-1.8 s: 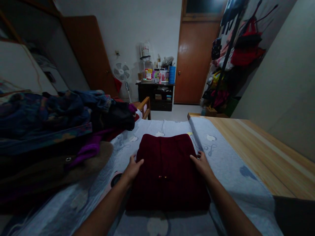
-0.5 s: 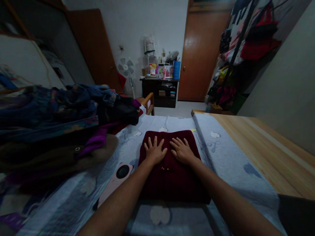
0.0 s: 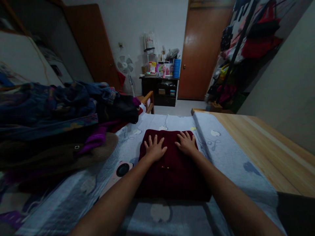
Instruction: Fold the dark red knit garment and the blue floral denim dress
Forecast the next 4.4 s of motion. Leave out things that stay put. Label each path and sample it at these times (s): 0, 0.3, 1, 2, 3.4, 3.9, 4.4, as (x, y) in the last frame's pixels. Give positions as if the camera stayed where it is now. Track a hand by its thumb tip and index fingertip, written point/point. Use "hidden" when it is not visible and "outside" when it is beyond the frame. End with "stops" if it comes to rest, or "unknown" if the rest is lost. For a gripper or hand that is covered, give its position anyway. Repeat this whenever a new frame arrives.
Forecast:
dark red knit garment: (171, 165) (171, 165) (170, 164) (170, 162) (171, 137) (170, 168) (169, 178)
left hand: (166, 148)/(163, 138) (165, 149)/(166, 140) (151, 148)/(139, 138) (150, 146)/(155, 147) (146, 140)/(146, 140) unknown
right hand: (175, 143)/(176, 135) (171, 148)/(169, 140) (193, 147)/(196, 144) (188, 146)/(184, 148) (193, 142)/(192, 135) (197, 162)/(192, 161) (198, 179)/(190, 179)

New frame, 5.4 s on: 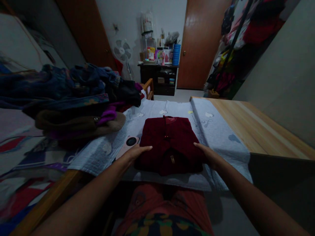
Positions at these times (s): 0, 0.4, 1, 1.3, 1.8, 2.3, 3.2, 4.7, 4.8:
left hand: (153, 147)/(152, 143) (149, 146)/(144, 140) (149, 146)/(142, 130) (167, 146)/(164, 131) unknown
right hand: (193, 143)/(190, 148) (192, 147)/(192, 151) (195, 151)/(196, 140) (176, 139)/(175, 129) (172, 147)/(174, 136) (171, 128)/(169, 120) (168, 133)/(168, 123) unknown

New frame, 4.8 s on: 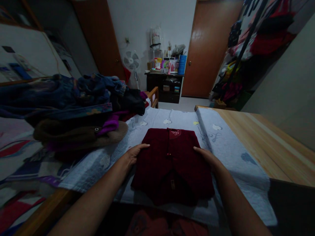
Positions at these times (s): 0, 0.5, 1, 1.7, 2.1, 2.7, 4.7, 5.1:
dark red knit garment: (172, 164) (173, 163) (173, 150) (173, 154) (172, 152) (173, 153) (174, 150) (167, 147)
left hand: (151, 148)/(153, 148) (152, 152)/(153, 143) (159, 128)/(165, 120) (158, 132)/(156, 134) unknown
right hand: (193, 148)/(190, 151) (195, 153)/(193, 147) (193, 158)/(194, 149) (182, 166)/(174, 165) (176, 170)/(172, 166) (176, 181)/(174, 193) (187, 133)/(186, 132) (193, 140)/(191, 137)

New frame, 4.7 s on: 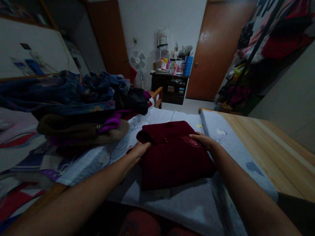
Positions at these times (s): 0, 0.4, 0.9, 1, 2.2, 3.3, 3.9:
dark red knit garment: (175, 153) (167, 150) (173, 155) stops
right hand: (189, 137)/(188, 135) (195, 144)/(193, 141) (192, 167)/(191, 162) (194, 173)/(194, 168) (190, 137)/(192, 133) (187, 134)/(187, 136) (175, 139)/(178, 131)

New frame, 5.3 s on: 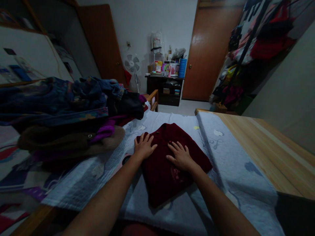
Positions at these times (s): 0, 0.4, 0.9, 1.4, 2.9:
left hand: (156, 145)/(154, 137) (155, 148)/(150, 136) (151, 160)/(138, 153) (154, 157)/(154, 154) (146, 153)/(157, 150)
right hand: (166, 156)/(168, 145) (169, 154)/(169, 145) (189, 140)/(191, 139) (185, 139)/(185, 145) (184, 141)/(181, 139)

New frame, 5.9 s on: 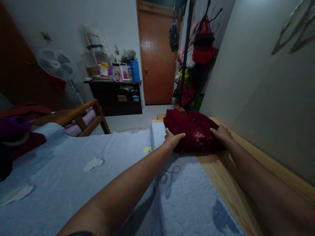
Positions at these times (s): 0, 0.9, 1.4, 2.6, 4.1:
left hand: (184, 134)/(171, 128) (185, 156)/(176, 134) (183, 159)/(170, 139) (185, 163)/(174, 146) (116, 224)/(125, 202)

